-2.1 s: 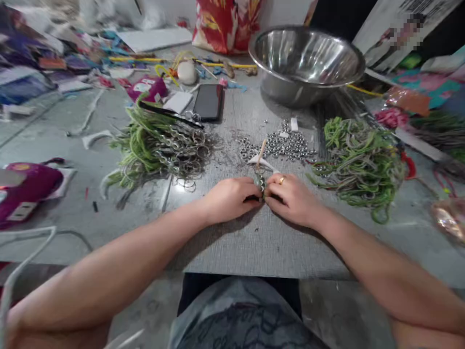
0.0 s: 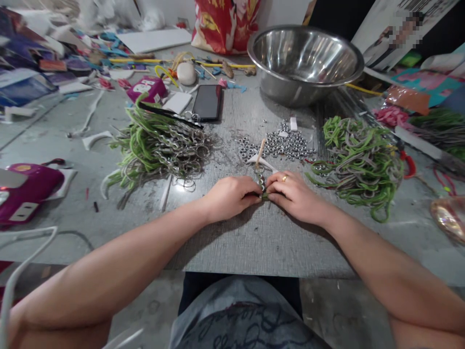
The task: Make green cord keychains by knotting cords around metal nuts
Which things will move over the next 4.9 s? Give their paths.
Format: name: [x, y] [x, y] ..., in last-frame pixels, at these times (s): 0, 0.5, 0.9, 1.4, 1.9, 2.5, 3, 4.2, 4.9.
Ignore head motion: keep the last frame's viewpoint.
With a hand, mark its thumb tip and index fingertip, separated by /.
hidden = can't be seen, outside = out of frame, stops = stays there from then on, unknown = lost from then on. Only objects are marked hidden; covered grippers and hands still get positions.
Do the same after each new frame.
left hand: [259, 199]/[260, 199] [258, 196]/[261, 196] [257, 196]/[260, 195] [259, 201]/[261, 196] [264, 214]/[270, 209] [258, 226]/[271, 218] [255, 210]/[260, 209] [251, 194]/[256, 197] [251, 193]/[259, 196]
right hand: [267, 194]/[269, 200] [266, 196]/[268, 199] [264, 195]/[267, 198] [267, 212]/[268, 187] [267, 213]/[267, 182] [266, 219]/[267, 171] [266, 204]/[269, 186] [259, 202]/[265, 198] [252, 215]/[253, 219]

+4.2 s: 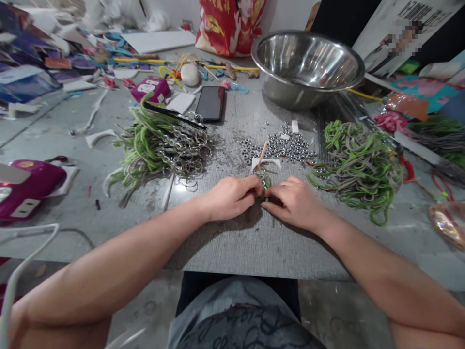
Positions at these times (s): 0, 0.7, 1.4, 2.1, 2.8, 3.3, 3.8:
left hand: [252, 195]/[257, 198] [252, 194]/[260, 198] [264, 193]/[264, 197] [261, 192]/[262, 194] [261, 192]/[263, 195] [260, 206]/[262, 200] [258, 201]/[263, 197]
right hand: [260, 203]/[266, 199] [253, 216]/[254, 220] [273, 183]/[268, 184] [266, 193]/[272, 193] [264, 207]/[265, 201] [265, 205]/[270, 202] [270, 202]/[271, 200]

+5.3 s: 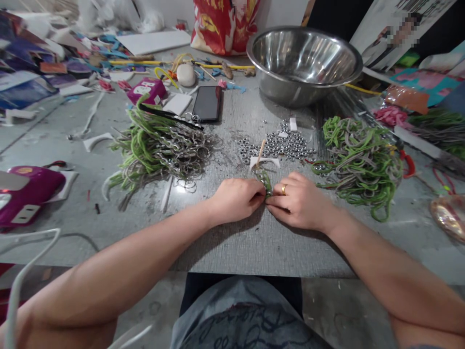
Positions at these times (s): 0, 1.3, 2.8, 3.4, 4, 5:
green cord keychain with metal nuts: [266, 185] [266, 191] [264, 188] [263, 187] [263, 189] [260, 173]
left hand: [260, 197]/[260, 199] [270, 210]/[268, 178] [268, 202]/[262, 172] [265, 196]/[258, 168] [265, 213]/[251, 178] [266, 211]/[278, 183]
right hand: [267, 205]/[270, 206] [267, 202]/[259, 179] [265, 198]/[261, 179] [263, 201]/[262, 179] [262, 210]/[275, 178] [267, 200]/[259, 187]

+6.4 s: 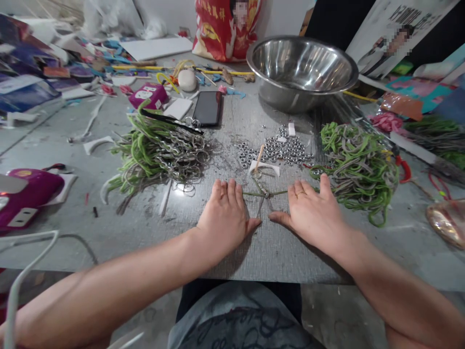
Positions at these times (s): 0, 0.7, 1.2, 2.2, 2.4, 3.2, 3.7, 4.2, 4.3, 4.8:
left hand: [255, 219]/[239, 188] [255, 197]/[250, 197] [244, 202]/[248, 203] [241, 214]/[248, 210] [241, 214]/[247, 212] [248, 214]/[244, 219] [258, 202]/[249, 205] [252, 199]/[250, 197] [249, 200]/[249, 200] [245, 208]/[247, 206]
right hand: [268, 212]/[288, 189] [269, 198]/[267, 197] [268, 196]/[265, 199] [271, 200]/[270, 203] [272, 204]/[268, 207] [269, 209]/[273, 214] [266, 202]/[271, 205] [264, 200]/[262, 200] [264, 200]/[262, 201] [269, 202]/[262, 201]

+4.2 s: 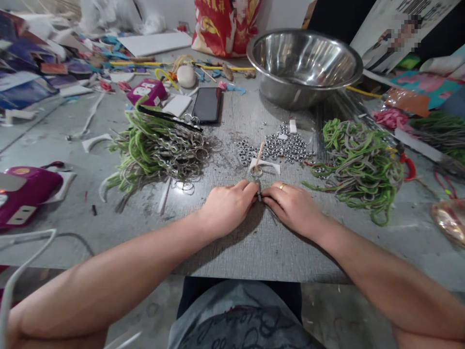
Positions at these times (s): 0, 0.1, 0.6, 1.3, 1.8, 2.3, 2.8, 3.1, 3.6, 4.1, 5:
green cord keychain with metal nuts: [259, 192] [259, 192] [259, 194] [260, 195] [258, 195] [258, 195] [258, 197] [258, 206] [258, 201] [257, 197] [259, 195]
white curved plastic piece: [264, 163] [264, 163] [264, 163] [264, 163] [264, 163] [264, 163] [264, 163] [264, 163] [259, 162] [286, 136] [318, 117]
left hand: [252, 197]/[250, 195] [249, 198]/[249, 198] [245, 206]/[246, 205] [242, 210]/[252, 199] [239, 215]/[253, 195] [241, 215]/[254, 192] [236, 215]/[253, 195] [242, 228]/[251, 203] [245, 193]/[244, 194] [242, 189]/[243, 191] [243, 184]/[249, 181]
right hand: [264, 198]/[262, 198] [264, 199]/[262, 199] [269, 201]/[262, 200] [272, 207]/[259, 201] [270, 214]/[259, 199] [269, 218]/[258, 200] [276, 221]/[257, 204] [273, 236]/[261, 215] [270, 171]/[266, 171] [296, 146]/[295, 149] [264, 169]/[261, 172]

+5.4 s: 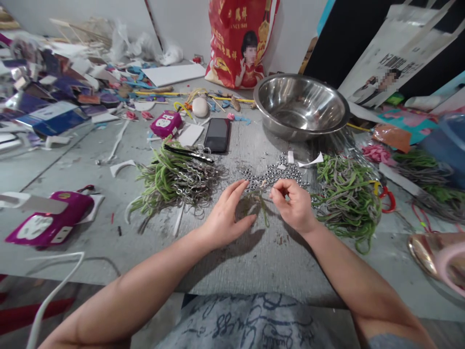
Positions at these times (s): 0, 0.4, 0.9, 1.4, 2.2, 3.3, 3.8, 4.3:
green cord keychain with metal nuts: [258, 201] [254, 210] [236, 188] [185, 169] hidden hidden hidden hidden
thin clear plastic strip: hidden hidden hidden hidden hidden [308, 167] [275, 189] [294, 175]
left hand: [250, 214]/[248, 182] [259, 224]/[262, 206] [231, 183]/[230, 199] [178, 156]/[184, 154] [227, 182]/[221, 160] [254, 194]/[257, 192] [260, 204]/[260, 211] [269, 228]/[264, 238]
right hand: [272, 190]/[272, 194] [272, 202]/[273, 203] [272, 188]/[273, 191] [262, 196]/[261, 198] [325, 179]/[322, 180] [303, 174]/[307, 185] [245, 225]/[257, 232] [266, 208]/[260, 215]

